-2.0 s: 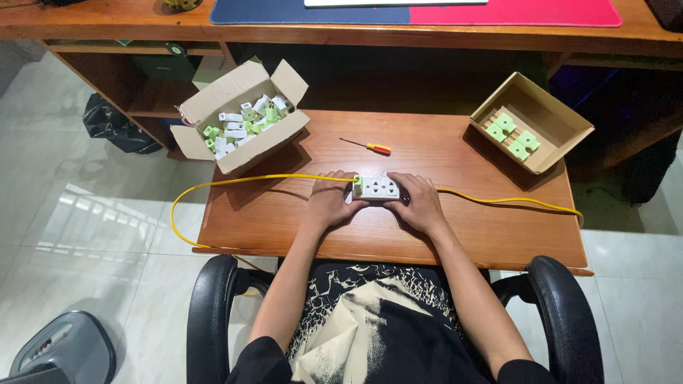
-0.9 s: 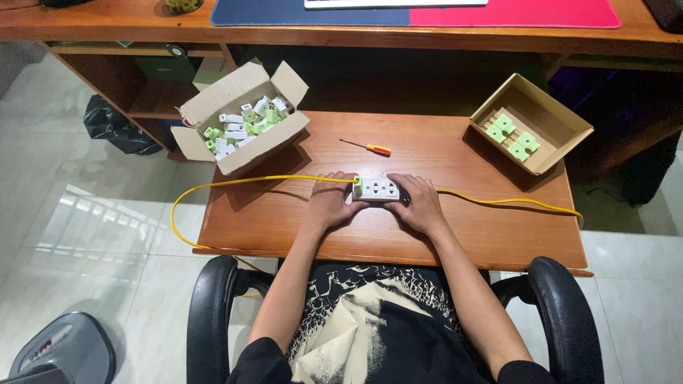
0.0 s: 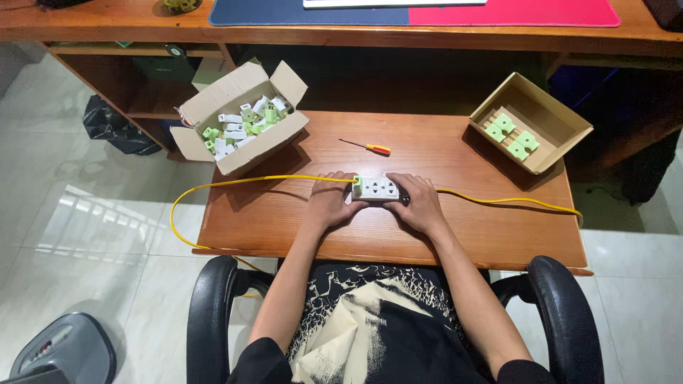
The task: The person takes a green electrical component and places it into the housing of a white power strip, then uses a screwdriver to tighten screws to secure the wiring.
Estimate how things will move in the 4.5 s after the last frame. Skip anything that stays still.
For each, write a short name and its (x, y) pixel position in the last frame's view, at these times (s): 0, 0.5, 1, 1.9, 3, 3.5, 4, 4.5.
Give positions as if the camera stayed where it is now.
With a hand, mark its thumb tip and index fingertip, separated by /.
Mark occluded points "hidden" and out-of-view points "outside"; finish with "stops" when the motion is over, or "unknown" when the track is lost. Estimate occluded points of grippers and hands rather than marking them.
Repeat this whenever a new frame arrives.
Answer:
green plug with yellow cord: (356, 186) (356, 186) (356, 186) (357, 183) (380, 178) (377, 183) stops
left hand: (366, 208)/(357, 180) (366, 208)/(357, 180) (367, 208)/(358, 180) (363, 183)/(359, 173) (388, 181)/(382, 169) (382, 186)/(376, 174) (369, 208)/(365, 169) (357, 203)/(357, 178)
right hand: (387, 207)/(385, 175) (387, 206)/(385, 175) (383, 205)/(386, 173) (383, 204)/(386, 175) (384, 205)/(386, 176) (384, 205)/(387, 175) (383, 203)/(386, 173) (386, 202)/(402, 157)

